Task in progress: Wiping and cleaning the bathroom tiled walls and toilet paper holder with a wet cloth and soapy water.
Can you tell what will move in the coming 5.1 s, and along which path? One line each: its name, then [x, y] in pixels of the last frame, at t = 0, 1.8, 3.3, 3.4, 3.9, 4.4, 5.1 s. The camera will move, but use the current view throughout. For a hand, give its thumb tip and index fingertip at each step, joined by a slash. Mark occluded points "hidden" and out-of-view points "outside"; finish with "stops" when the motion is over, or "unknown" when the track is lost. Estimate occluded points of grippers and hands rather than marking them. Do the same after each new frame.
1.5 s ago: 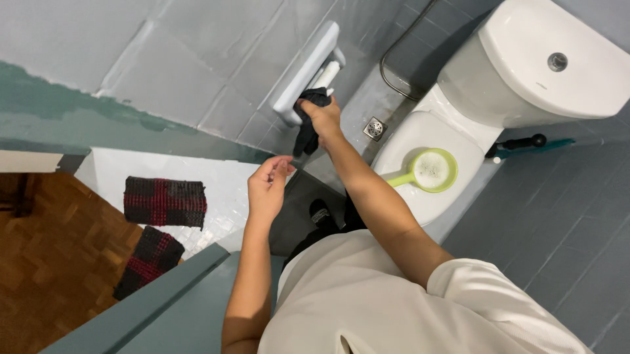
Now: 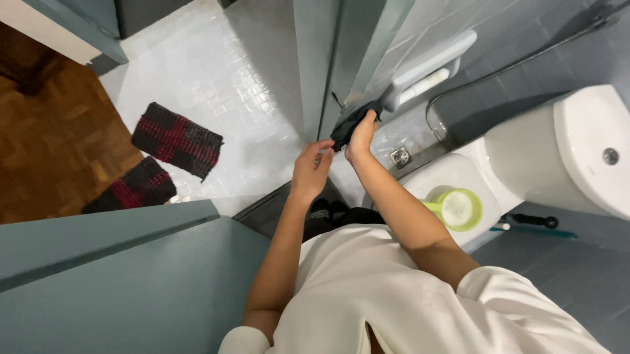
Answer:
dark gray cleaning cloth: [352, 124] [400, 105] hidden outside [490, 27] [537, 9] [525, 1]
left hand: [331, 152]/[333, 143] [366, 156]/[383, 120] [408, 161]/[423, 152] [411, 157]/[423, 147] [451, 142]/[453, 135] [474, 123]/[480, 118] [476, 110]/[477, 104]
right hand: [373, 105]/[374, 114] [457, 82]/[468, 72] unknown

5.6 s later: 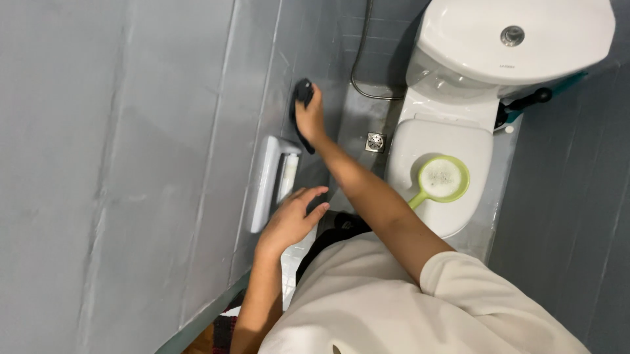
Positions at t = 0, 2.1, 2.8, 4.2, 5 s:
dark gray cleaning cloth: [301, 103] hidden outside [308, 51] outside
left hand: [324, 207]/[325, 190] [299, 156]/[301, 138] [325, 160]/[328, 142] [324, 152]/[325, 134] [319, 138]/[317, 122]

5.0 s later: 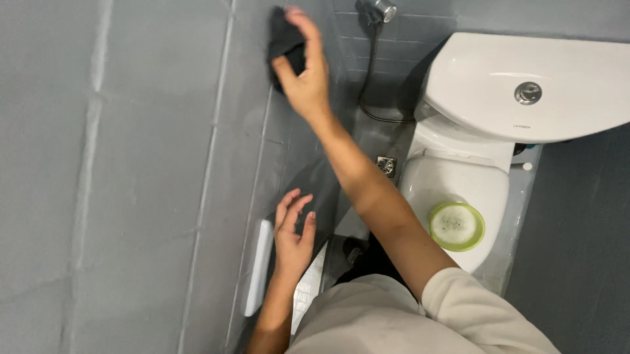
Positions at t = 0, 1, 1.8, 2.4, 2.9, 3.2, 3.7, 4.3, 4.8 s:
dark gray cleaning cloth: [286, 47] [284, 57] [313, 185] [427, 228] [452, 217] [439, 219] [460, 231] [386, 218] [301, 258]
left hand: [312, 217]/[311, 199] [303, 212]/[305, 196] [338, 264]/[344, 254] [367, 305]/[372, 296] [419, 283]/[422, 274] [434, 281]/[436, 273] [435, 233]/[418, 220] [398, 229]/[378, 210] [312, 271]/[285, 267]
right hand: [281, 66]/[295, 23] [281, 75]/[292, 50] [309, 157]/[316, 157] [418, 229]/[437, 215] [453, 230]/[467, 216] [438, 232]/[440, 214] [472, 231]/[462, 213] [380, 218]/[380, 203] [307, 237]/[308, 224]

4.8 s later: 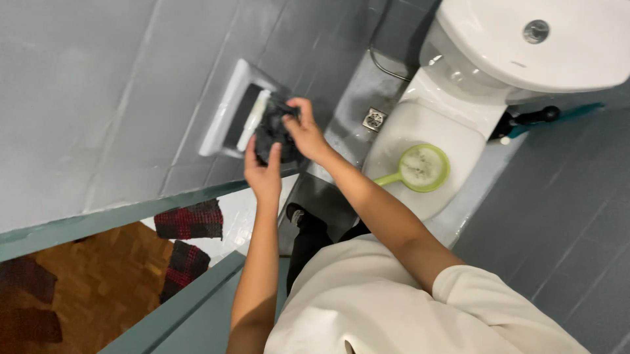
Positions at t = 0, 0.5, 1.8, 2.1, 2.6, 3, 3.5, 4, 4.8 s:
dark gray cleaning cloth: [276, 133] [234, 149] [260, 131] [260, 162] [260, 168] [270, 165] [298, 180] [279, 162] [261, 126]
white toilet paper spindle: [254, 120] [254, 120] [254, 120] [254, 120] [254, 120] [266, 121] [271, 135] [235, 171] [239, 177]
left hand: [283, 148]/[258, 136] [245, 165]/[223, 164] [234, 159]/[229, 164] [235, 165]/[232, 163] [251, 165]/[250, 163] [266, 162]/[263, 160] [271, 164]/[272, 157] [265, 168]/[262, 161] [258, 180]/[256, 174]
right hand: [288, 113]/[292, 103] [230, 142]/[232, 123] [269, 88]/[281, 77] [257, 124]/[271, 122] [240, 138]/[249, 145] [250, 142]/[259, 145] [274, 172]/[281, 163] [275, 173]/[270, 143] [268, 142]/[255, 130]

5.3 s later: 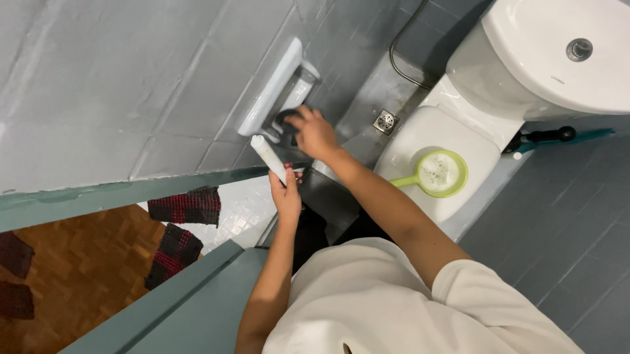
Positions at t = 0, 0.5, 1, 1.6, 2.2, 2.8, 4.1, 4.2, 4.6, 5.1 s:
dark gray cleaning cloth: [287, 126] [278, 115] [289, 110] [298, 96] [292, 99] [282, 113] [283, 141] [286, 140] [318, 100] [316, 105]
white toilet paper spindle: [271, 160] [261, 164] [265, 163] [266, 170] [268, 173] [265, 167] [255, 183] [257, 184] [263, 183] [269, 172]
left hand: [287, 169]/[287, 164] [279, 173]/[278, 169] [282, 174]/[282, 169] [281, 181]/[282, 177] [283, 185]/[283, 181] [283, 180]/[283, 176] [278, 190]/[277, 186] [279, 192]/[278, 188] [283, 192]/[283, 189] [288, 184]/[288, 182]
right hand: [297, 133]/[289, 117] [281, 132]/[268, 111] [291, 111]/[291, 90] [295, 104]/[295, 84] [305, 78]/[305, 66] [278, 124]/[276, 115] [270, 145]/[289, 127] [276, 143]/[284, 128] [320, 87]/[326, 82] [321, 93]/[322, 82]

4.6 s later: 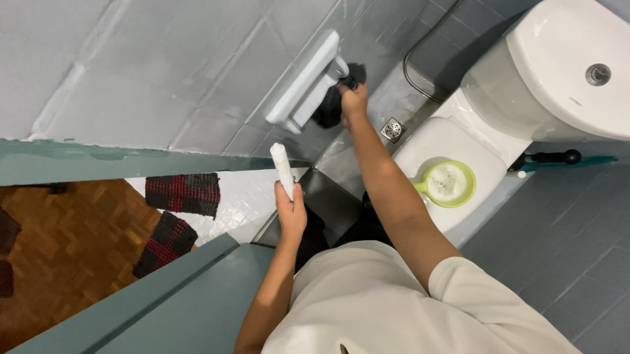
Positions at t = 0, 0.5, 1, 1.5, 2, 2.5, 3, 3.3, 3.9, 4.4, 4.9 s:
dark gray cleaning cloth: [336, 98] [334, 103] [339, 86] [350, 105] [338, 134] [338, 93] [351, 120] [349, 113] [286, 130] [302, 129] [325, 125]
white toilet paper spindle: [283, 170] [291, 161] [297, 153] [288, 158] [277, 162] [277, 165] [278, 163] [281, 162] [270, 169] stops
left hand: [298, 184]/[297, 181] [304, 177]/[303, 174] [311, 174]/[308, 167] [303, 176]/[301, 168] [291, 177]/[291, 173] [294, 182]/[292, 176] [293, 178]/[294, 175] [295, 179]/[296, 176] [285, 182]/[285, 179] [280, 186]/[281, 183] [283, 187]/[282, 184]
right hand: [339, 85]/[345, 81] [341, 91]/[342, 81] [350, 61]/[348, 60] [297, 92]/[297, 82] [271, 114]/[284, 123] [349, 38]/[349, 37] [336, 74]/[351, 68] [349, 69]/[350, 77] [290, 120]/[294, 99] [290, 138]/[289, 131] [327, 104]/[329, 88]

